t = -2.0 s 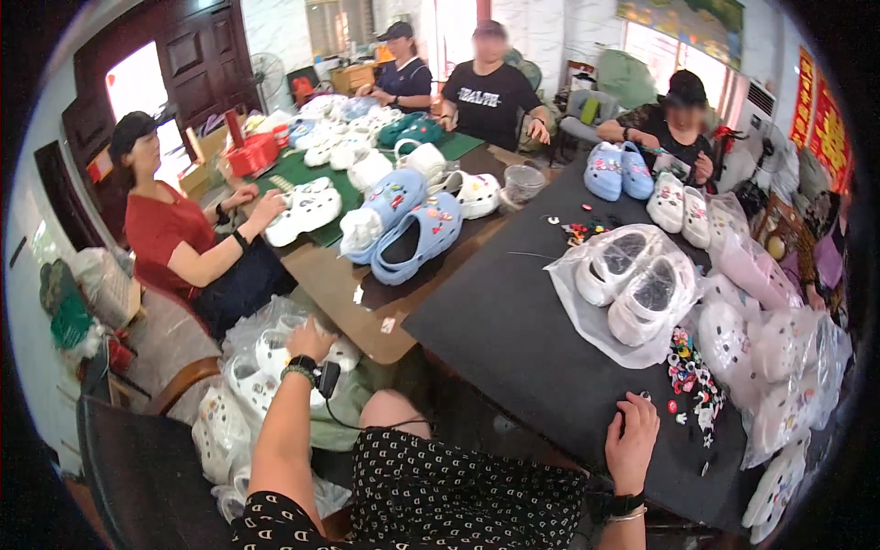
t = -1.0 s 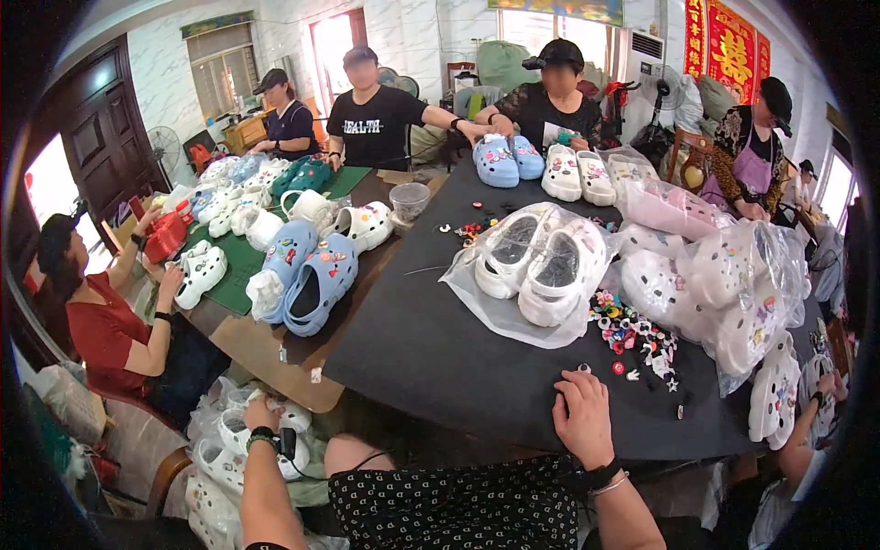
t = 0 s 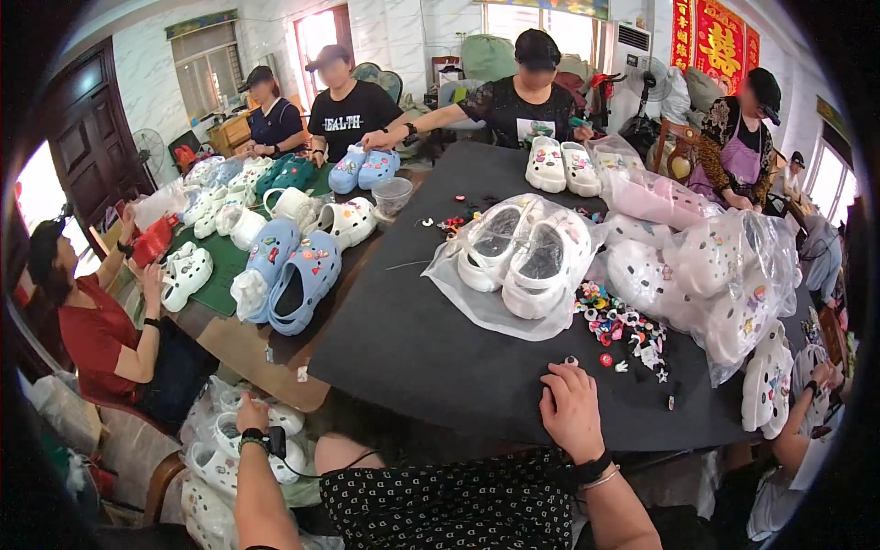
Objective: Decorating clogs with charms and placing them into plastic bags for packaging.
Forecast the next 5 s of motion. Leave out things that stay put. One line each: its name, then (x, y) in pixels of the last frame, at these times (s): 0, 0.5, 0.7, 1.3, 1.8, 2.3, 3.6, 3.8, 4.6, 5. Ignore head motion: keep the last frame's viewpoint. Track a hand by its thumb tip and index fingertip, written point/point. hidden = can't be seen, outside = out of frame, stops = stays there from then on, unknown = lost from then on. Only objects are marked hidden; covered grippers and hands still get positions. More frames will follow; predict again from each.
pair of white clogs with charms: (278, 433) (277, 437) (276, 435) (262, 441) (232, 399) (458, 346) stops
clear plastic bag: (268, 422) (266, 426) (265, 424) (248, 436) (225, 399) (430, 351) (415, 355) (423, 353) stops
left hand: (266, 406)/(251, 398) (261, 404)/(246, 399) (257, 394)/(239, 390) (237, 417)/(225, 422) (167, 392)/(170, 382) (422, 335)/(412, 306) (310, 339)/(323, 324) (353, 363)/(359, 332) (417, 362)/(410, 320) (419, 359)/(412, 329)

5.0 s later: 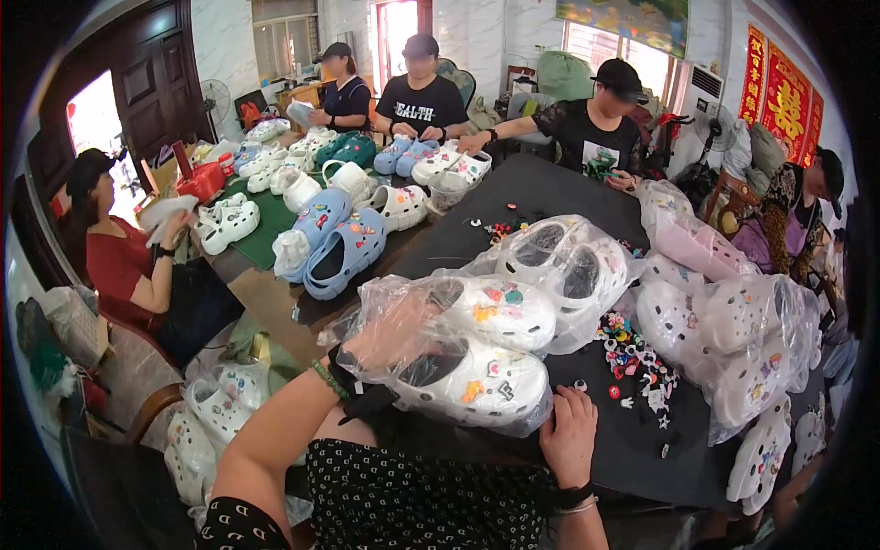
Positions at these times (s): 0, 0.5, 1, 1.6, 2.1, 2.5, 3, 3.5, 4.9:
pair of white clogs with charms: (474, 346) (465, 356) (438, 419) (417, 432) (448, 326) stops
clear plastic bag: (447, 346) (439, 360) (444, 404) (597, 410) (611, 420) (599, 435) (503, 453) (494, 488) (454, 450)
black and white letter F charm: (505, 390) (518, 392) (485, 441) (435, 501) (501, 354) (503, 346) stops
teal charm: (513, 296) (503, 307) (503, 405) (472, 417) (471, 269) (477, 275) stops
pink bow charm: hidden hidden hidden (471, 394) (460, 260) (466, 269) stops
left hand: (437, 347)/(437, 317) (433, 362)/(436, 333) (392, 417)/(399, 404) (374, 434)/(388, 418) (414, 341)/(409, 317) (409, 343)/(410, 325) (484, 462)/(507, 433) (468, 524)/(486, 523) (419, 444)/(435, 420)
right hand: (549, 416)/(554, 400) (556, 407)/(565, 383) (563, 422)/(565, 419) (711, 406)/(718, 398) (720, 431)/(729, 423) (722, 444)/(731, 434) (500, 540)/(492, 531) (526, 500)/(528, 453) (481, 491)/(480, 474)

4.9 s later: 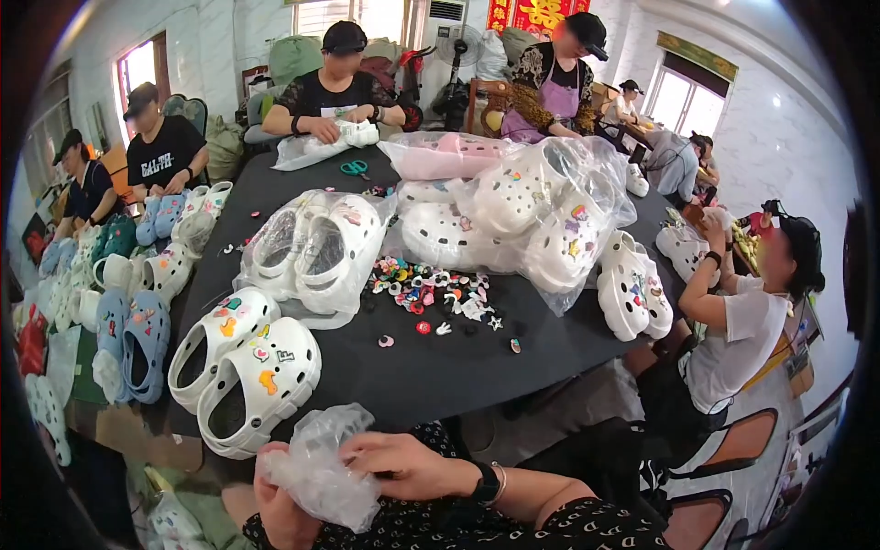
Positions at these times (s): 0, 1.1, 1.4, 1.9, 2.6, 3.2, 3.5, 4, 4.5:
clear plastic bag: (325, 465) (331, 455) (344, 468) (219, 386) (206, 340) (199, 351) (198, 360) (196, 377) (196, 376)
black and white letter F charm: (285, 355) (285, 355) (285, 355) (285, 355) (285, 355) (284, 359) (282, 367) (284, 382) (280, 376)
teal charm: (234, 302) (234, 302) (234, 302) (234, 302) (234, 302) (234, 306) (234, 311) (223, 324) (223, 324)
left hand: (294, 478)/(292, 449) (332, 493)/(313, 453) (347, 490)/(317, 449) (217, 414)/(200, 382) (209, 359)/(205, 354) (244, 372)/(226, 351) (239, 372)/(227, 361) (236, 395)/(225, 388) (237, 395)/(227, 388)
right hand: (367, 487)/(348, 476) (371, 465)/(354, 457) (376, 489)/(357, 477) (369, 422)/(356, 404) (394, 392)/(382, 375) (393, 391)/(381, 375) (376, 389)/(371, 366) (301, 396)/(287, 354) (295, 380)/(291, 368)

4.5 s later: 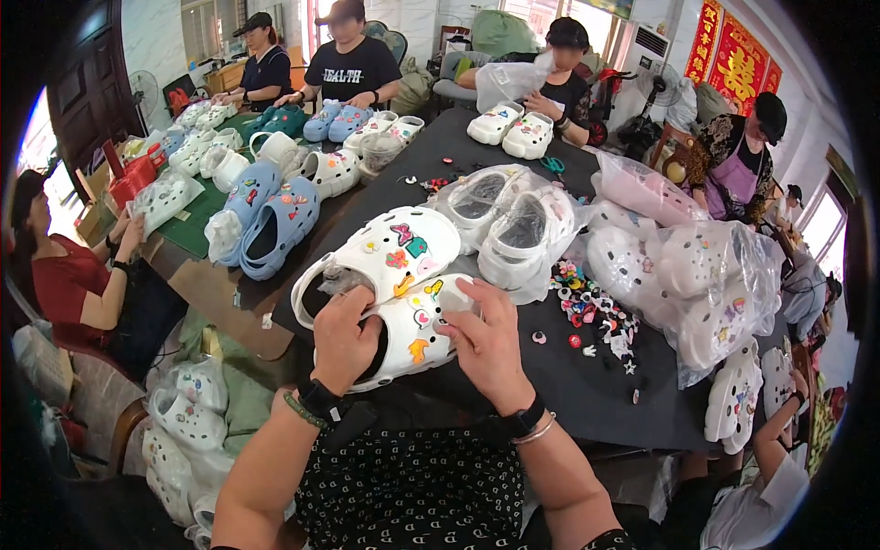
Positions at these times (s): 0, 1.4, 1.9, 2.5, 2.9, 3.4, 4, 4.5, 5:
pair of white clogs with charms: (392, 294) (391, 315) (393, 317) (397, 329) (399, 338) stops
clear plastic bag: (340, 280) (354, 287) (355, 286) (365, 291) (372, 297) stops
teal charm: (415, 247) (431, 270) (434, 271) (491, 274) (524, 276) (558, 278) hidden hidden hidden
pink bow charm: (401, 234) (420, 255) (423, 259) (437, 274) (448, 289) (447, 287) (448, 283) (448, 281) (485, 249)
left hand: (372, 317)/(368, 306) (378, 332)/(380, 319) (378, 330)/(383, 318) (375, 337)/(385, 328) stops
right hand: (444, 332)/(448, 318) (435, 292)/(435, 246) (444, 284)/(445, 262) (458, 300)/(452, 287) (483, 274)/(487, 263) (544, 296)/(547, 263) (451, 303)/(448, 275) (449, 284)/(445, 275) (493, 241)/(488, 246)

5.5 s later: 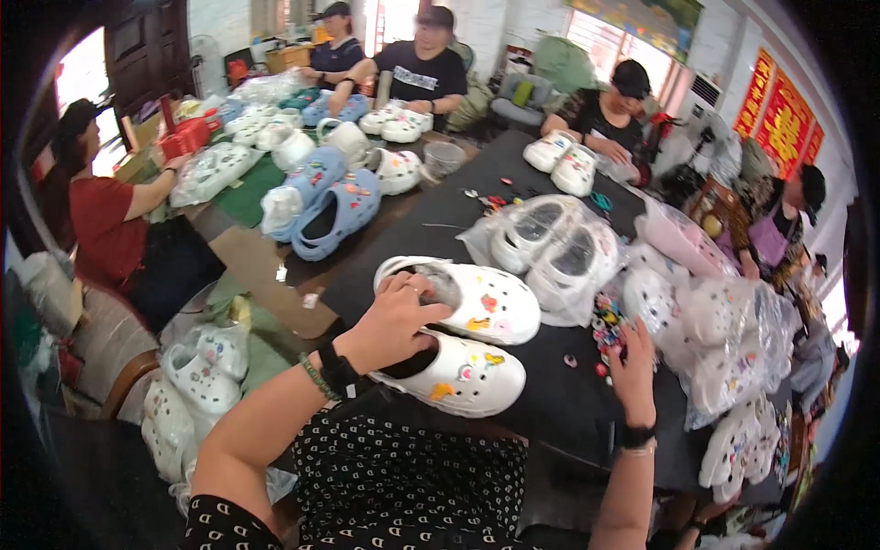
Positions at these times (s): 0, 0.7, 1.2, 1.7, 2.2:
pair of white clogs with charms: (454, 335) (420, 316) (320, 131) (319, 147) (330, 154)
clear plastic bag: (437, 285) (378, 276) (321, 190) (291, 139) (296, 140)
left hand: (427, 342)/(443, 315) (390, 325)/(394, 302) (294, 134)/(282, 126) (344, 167)/(332, 152) (349, 187)/(345, 162)
right hand: (611, 350)/(621, 325) (580, 387)/(586, 373) stops

